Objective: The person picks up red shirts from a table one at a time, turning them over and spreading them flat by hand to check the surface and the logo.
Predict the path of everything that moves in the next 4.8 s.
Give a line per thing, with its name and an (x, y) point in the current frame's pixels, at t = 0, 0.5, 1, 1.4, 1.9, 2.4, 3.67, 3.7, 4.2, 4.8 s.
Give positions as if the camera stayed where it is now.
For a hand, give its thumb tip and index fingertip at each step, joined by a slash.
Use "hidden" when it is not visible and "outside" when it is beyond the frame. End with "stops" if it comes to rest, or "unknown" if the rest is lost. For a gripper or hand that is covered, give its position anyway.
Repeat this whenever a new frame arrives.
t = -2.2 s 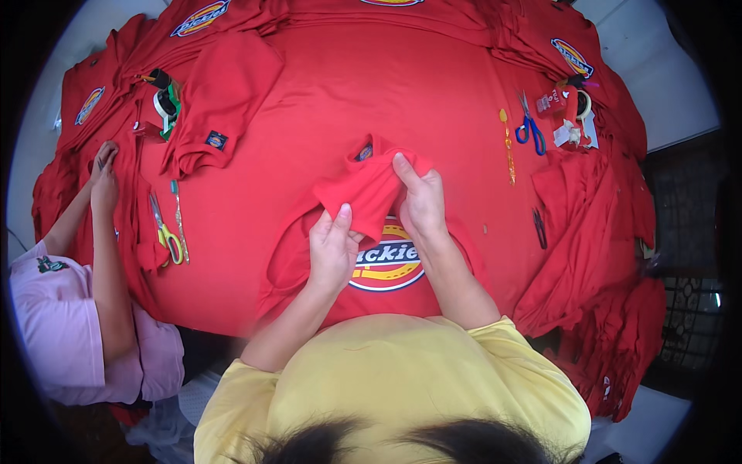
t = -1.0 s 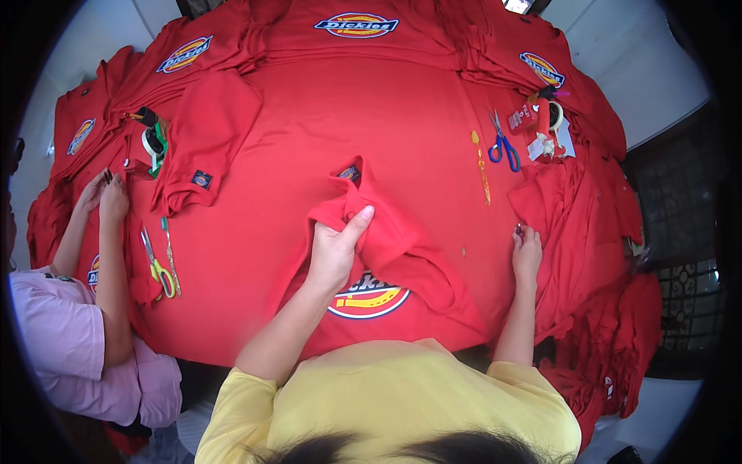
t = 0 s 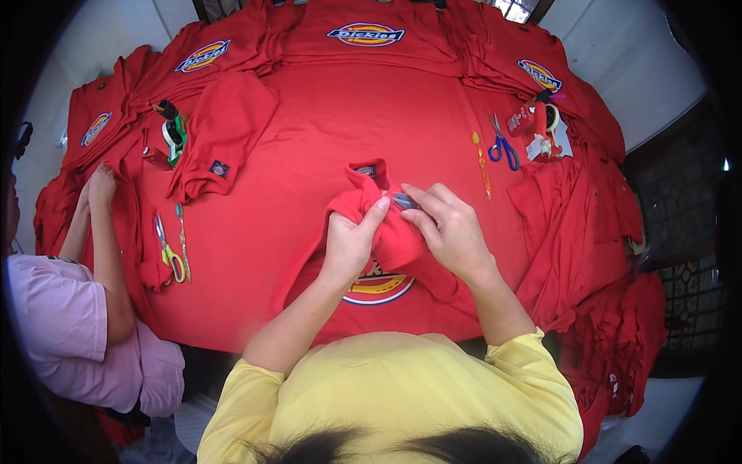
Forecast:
red sleeveless Dickies shirt: (376, 264) (376, 264) (366, 249) (369, 257) (375, 257) (374, 258) (370, 274) (370, 274) (354, 265) (370, 267)
small black thread snips: (410, 204) (407, 198) (436, 113) (412, 164) (426, 165) (420, 170) (518, 186) stops
left hand: (385, 197)/(383, 210) (386, 203)/(389, 203) (282, 121)/(307, 133) (392, 177)/(378, 168) (399, 182)/(393, 177) (398, 177)/(394, 172) (372, 364)/(374, 356) (394, 408)/(401, 398) outside outside
right hand: (407, 213)/(409, 188) (408, 207)/(410, 184) (421, 125)/(424, 119) (397, 173)/(396, 162) (404, 167)/(402, 161) (412, 178)/(415, 164) (494, 256)/(496, 258) (494, 259)/(495, 260) (478, 254)/(479, 254) (488, 257)/(491, 257)

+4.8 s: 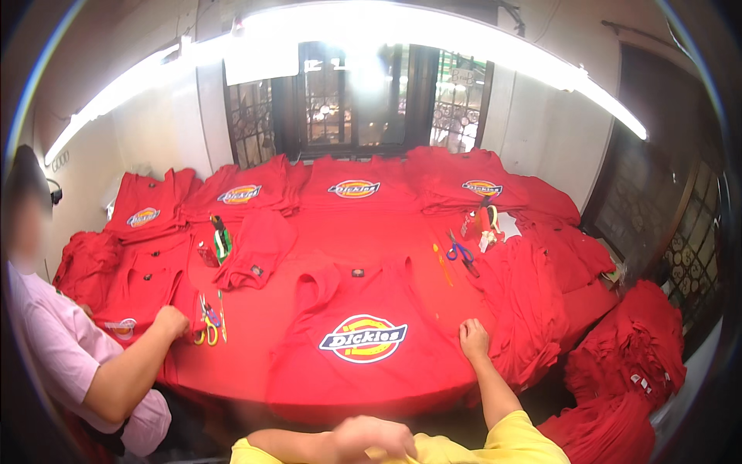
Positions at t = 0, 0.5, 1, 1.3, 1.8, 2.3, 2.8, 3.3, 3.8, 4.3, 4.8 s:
red sleeveless Dickies shirt: (364, 342) (363, 340) (364, 343) (361, 338) (361, 338) (361, 343) (355, 344) (354, 346) (354, 347) (365, 349) (381, 334)
left hand: outside/(403, 463) (384, 432)/(412, 410) (379, 443)/(434, 410) (390, 435)/(396, 410) (387, 366)/(381, 351) (439, 340)/(437, 332) (399, 351)/(399, 337) (400, 348)/(402, 336) (403, 348)/(402, 337) (369, 346)/(369, 339) (316, 278)/(314, 274)
right hand: (462, 327)/(465, 327) (465, 313)/(469, 313) (465, 317)/(467, 317) (455, 324)/(459, 314) (591, 396)/(591, 397) (461, 354)/(465, 345) (476, 320)/(433, 323) (415, 343)/(411, 345) (408, 350)/(416, 347) (450, 329)/(451, 327) (434, 251)/(432, 250)

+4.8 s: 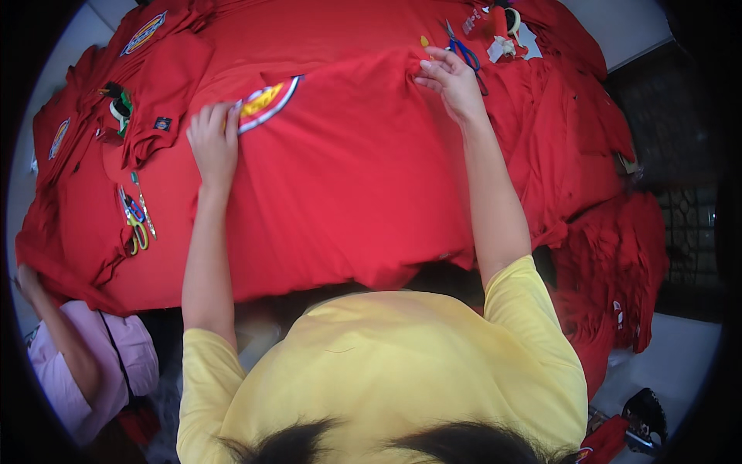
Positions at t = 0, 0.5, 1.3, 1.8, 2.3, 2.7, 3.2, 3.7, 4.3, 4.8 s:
red sleeveless Dickies shirt: (342, 174) (337, 178) (312, 170) (305, 183) (174, 132) outside (295, 173) (292, 171) (302, 176) (300, 172)
left hand: (235, 114)/(231, 109) (359, 248)/(358, 210) (350, 271)/(345, 254) (242, 177)/(244, 173) unknown
right hand: (427, 55)/(422, 52) (459, 203)/(465, 201) (360, 253)/(361, 255) (340, 228)/(339, 204) (638, 74)/(642, 58) unknown

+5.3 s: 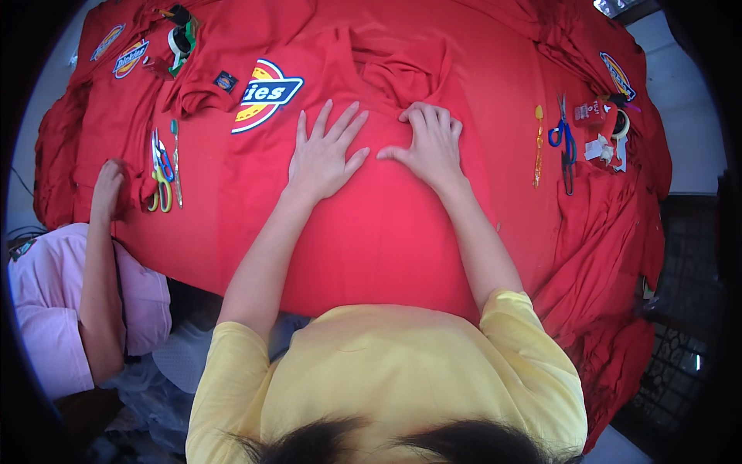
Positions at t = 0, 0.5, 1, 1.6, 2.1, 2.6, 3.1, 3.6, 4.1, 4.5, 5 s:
red sleeveless Dickies shirt: (371, 197) (380, 196) (371, 196) (367, 206) (394, 202) (367, 176) (360, 200) (366, 207) (394, 203) (415, 199) (401, 210)
small red Fuji bottle: (589, 114) (589, 114) (589, 114) hidden hidden hidden (457, 160) (438, 200) (513, 172) (605, 121) (629, 151)
left hand: (363, 151)/(363, 113) (384, 126)/(381, 98) (381, 147)/(385, 133) (375, 135)/(380, 129) (377, 136)/(382, 127) (386, 136)/(365, 127) (385, 133)/(364, 124) (386, 136)/(390, 127) (382, 135)/(382, 128) (381, 136)/(386, 129) (392, 143)/(391, 133)
right hand: (386, 147)/(406, 119) (401, 118)/(409, 104) (394, 113)/(387, 107) (391, 119)/(386, 128) (417, 117)/(417, 114) (581, 105)/(587, 104) (472, 156)/(475, 125) (440, 176)/(442, 146) (498, 156)/(497, 137) (591, 118)/(603, 127) (468, 107)/(455, 93)

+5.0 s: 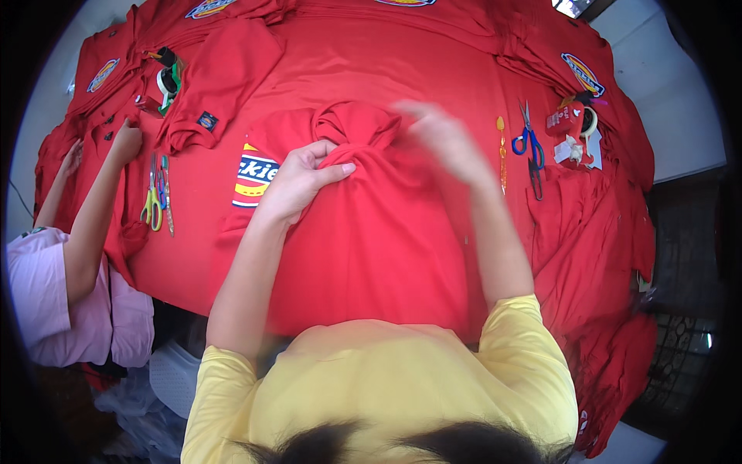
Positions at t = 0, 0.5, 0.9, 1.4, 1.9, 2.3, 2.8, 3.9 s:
red sleeveless Dickies shirt: (365, 226) (358, 242) (355, 263) (353, 263) (355, 266) (335, 275) (338, 259) (317, 274)
left hand: (352, 166)/(353, 157) (352, 185)/(363, 172) (321, 160)/(352, 162) (336, 165)/(359, 169) (332, 173)/(358, 172) (323, 170)/(342, 171) (309, 150)/(355, 156) (328, 164)/(343, 168)
right hand: (423, 126)/(413, 116) (359, 149)/(354, 155) (323, 171)/(351, 173) (330, 180)/(346, 185) (328, 173)/(350, 180) (296, 216)/(316, 210) (361, 143)/(353, 173) (316, 186)/(334, 194)

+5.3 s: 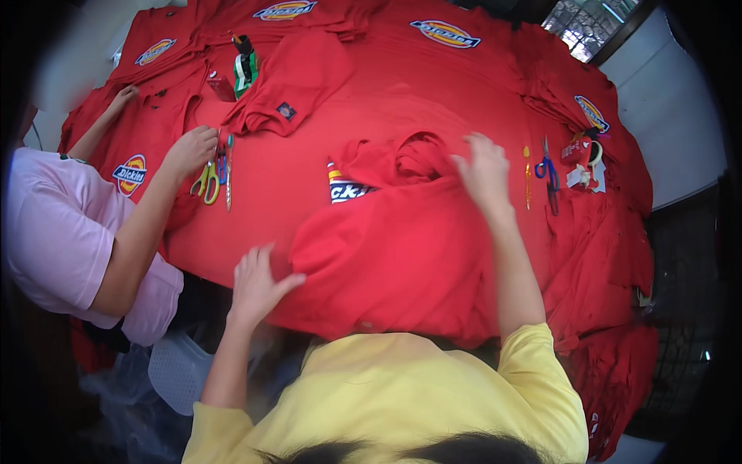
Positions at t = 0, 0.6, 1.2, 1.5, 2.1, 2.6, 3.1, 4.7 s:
red sleeveless Dickies shirt: (394, 244) (351, 171) (393, 202) (389, 220) (392, 203) (393, 216) (383, 214) (431, 193)
left hand: (301, 277)/(275, 245) (403, 368)/(396, 320) (343, 236)/(339, 207) (330, 262)/(326, 229) (361, 158)/(364, 136) (368, 143)/(372, 120) (370, 341)/(383, 318) unknown
right hand: (448, 152)/(459, 141) (497, 23)/(491, 18) (451, 234)/(451, 215) (455, 261)/(454, 241) (434, 161)/(443, 140) (437, 149)/(444, 128) (434, 297)/(434, 293) unknown

